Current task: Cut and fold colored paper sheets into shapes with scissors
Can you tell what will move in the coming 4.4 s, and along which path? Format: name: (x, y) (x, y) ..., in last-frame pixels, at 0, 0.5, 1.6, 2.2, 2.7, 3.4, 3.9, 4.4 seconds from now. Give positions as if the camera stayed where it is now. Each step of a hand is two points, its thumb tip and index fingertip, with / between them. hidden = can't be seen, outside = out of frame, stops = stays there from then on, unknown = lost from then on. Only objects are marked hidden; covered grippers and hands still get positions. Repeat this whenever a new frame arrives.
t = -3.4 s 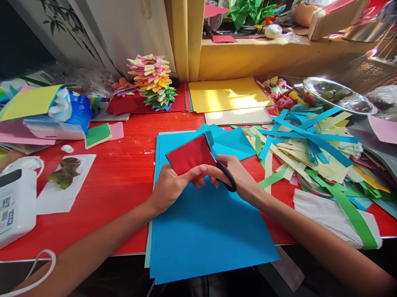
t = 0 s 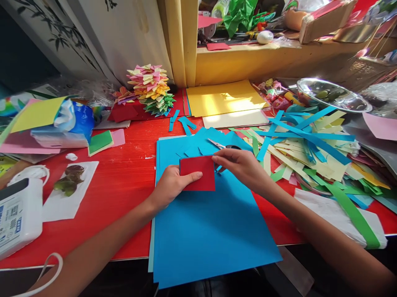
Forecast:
black-handled scissors: (225, 148) (229, 151) (225, 168) (226, 169) (226, 170) (221, 172) (221, 177) (222, 180)
red paper square: (197, 173) (193, 170) (185, 164) (189, 170) (189, 171) (180, 169) (180, 172) (181, 175)
left hand: (204, 172)/(201, 172) (200, 169)/(194, 173) (189, 165)/(188, 161) (195, 171)/(191, 170) (192, 172)/(188, 173) (184, 171)/(182, 169) (183, 173)/(182, 171) (185, 177)/(183, 174)
right hand: (216, 156)/(215, 162) (234, 158)/(237, 156) (213, 178)/(230, 183) (211, 178)/(229, 186) (212, 181)/(235, 187) (211, 183)/(237, 190) (210, 189)/(233, 194) (210, 193)/(236, 198)

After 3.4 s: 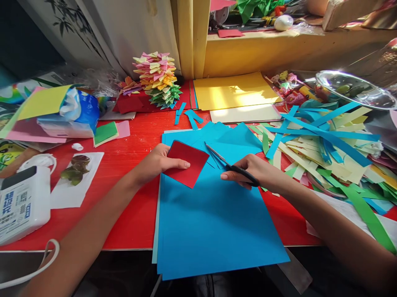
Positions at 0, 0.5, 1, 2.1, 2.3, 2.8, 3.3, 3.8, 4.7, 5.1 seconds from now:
black-handled scissors: (231, 167) (231, 173) (231, 177) (245, 139) (249, 138) stops
red paper square: (186, 163) (186, 166) (187, 169) (191, 157) (203, 168) (207, 159) (210, 158) (212, 161) (206, 195) (206, 195)
small blue paper square: hidden hidden hidden hidden hidden hidden (210, 140) (196, 164) (199, 148) (211, 159)
left hand: (191, 165)/(188, 163) (189, 168)/(188, 165) (192, 171)/(190, 168) (197, 157)/(191, 162) (208, 166)/(203, 169) (200, 154)/(194, 160) (203, 158)/(195, 162) (200, 154)/(194, 156) (186, 145)/(186, 150) (200, 159)/(200, 153)
right hand: (219, 179)/(246, 187) (218, 185)/(241, 191) (218, 189)/(244, 196) (238, 147)/(241, 135) (219, 163)/(220, 169) (217, 162)/(222, 170) (223, 156)/(226, 165) (224, 157)/(229, 164) (219, 162)/(216, 153) (221, 159)/(232, 168)

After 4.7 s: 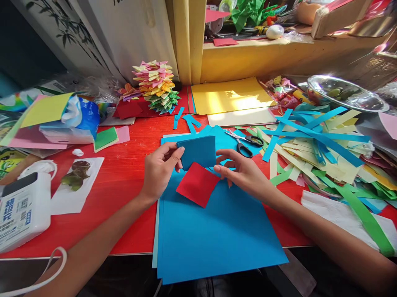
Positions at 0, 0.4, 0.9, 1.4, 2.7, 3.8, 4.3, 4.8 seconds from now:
small blue paper square: (197, 152) (208, 162) (209, 164) (209, 164) (212, 159) (210, 172) (190, 145) (150, 127)
left hand: (184, 149)/(184, 154) (198, 163)/(198, 157) (197, 165)/(199, 162) (199, 167)/(200, 162) (201, 160)/(198, 156) (191, 172)/(204, 165) (179, 143)/(175, 143) (144, 128)/(140, 127)
right hand: (216, 165)/(214, 156) (219, 162)/(230, 171) (219, 164)/(229, 173) (217, 166)/(227, 174) (222, 159)/(232, 159) (219, 159)/(212, 154) (222, 158)/(217, 145) (220, 160)/(213, 154)

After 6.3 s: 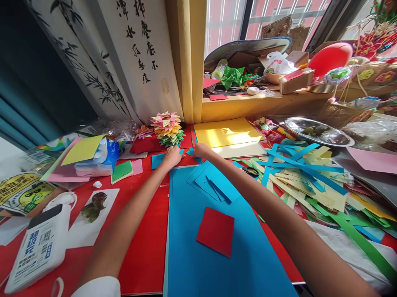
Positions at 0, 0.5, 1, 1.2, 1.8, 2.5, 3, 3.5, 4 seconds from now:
bunch of short blue paper strips: (189, 152) (193, 146) (198, 152) (198, 152) (194, 148) (194, 153) stops
left hand: (185, 154)/(182, 151) (183, 147)/(182, 147) (192, 149)/(195, 148) (194, 151)/(198, 146) (188, 150)/(190, 148) (188, 152)/(190, 151) (191, 154)/(191, 152) (191, 156)/(190, 153) (193, 157)/(191, 151)
right hand: (191, 153)/(194, 151) (195, 148)/(195, 150) (195, 145)/(194, 153) (195, 153)/(192, 153) (200, 154)/(197, 149) (203, 153)/(198, 149) (205, 149)/(197, 149) (197, 156)/(195, 151) (199, 151)/(195, 151)

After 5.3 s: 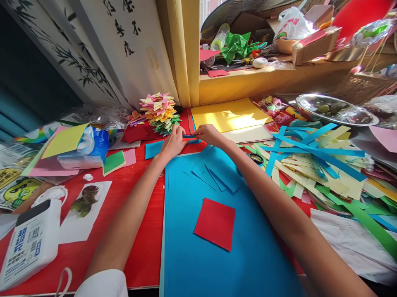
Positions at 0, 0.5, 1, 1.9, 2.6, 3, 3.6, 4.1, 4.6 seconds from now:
bunch of short blue paper strips: (191, 137) (189, 141) (191, 139) (192, 137) (191, 139) (193, 111) (303, 141) (298, 138) (298, 138)
stack of blue paper rectangles: (216, 169) (216, 169) (216, 169) (216, 169) (216, 169) (216, 169) (216, 169) (212, 165) (208, 140)
left hand: (188, 141)/(186, 134) (189, 144)/(189, 141) (188, 143)/(189, 141) (187, 139)/(189, 138) (187, 141)/(191, 138) (179, 120)/(184, 121) (207, 157)/(197, 158) (213, 157)/(204, 161) (192, 139)/(196, 133)
right hand: (197, 135)/(192, 136) (196, 142)/(194, 144) unknown

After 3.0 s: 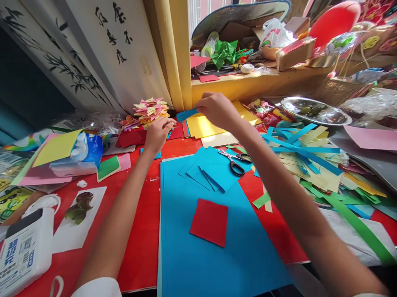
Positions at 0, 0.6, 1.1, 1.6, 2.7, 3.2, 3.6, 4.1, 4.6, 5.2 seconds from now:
bunch of short blue paper strips: (187, 115) (288, 141) (284, 138) stops
stack of blue paper rectangles: (209, 169) (209, 169) (206, 166) (201, 142) (204, 163) (201, 166) (201, 165) (203, 165) (211, 158) (216, 153)
left hand: (173, 124)/(177, 124) (201, 158)/(192, 160) (206, 158)/(198, 162) (186, 142)/(190, 136) (188, 170)/(184, 155) (188, 169)/(182, 154) (189, 169)/(186, 159) (191, 171)/(190, 164) (189, 179)/(195, 171) (185, 180)/(189, 174)
right hand: (201, 109)/(200, 113) (285, 147)/(286, 145) (219, 185)/(211, 170) (228, 169)/(232, 151) (219, 163)/(230, 140) (219, 162)/(214, 153) (219, 163)/(213, 160) (218, 165)/(211, 154) (224, 159)/(218, 150) (230, 154)/(223, 142)

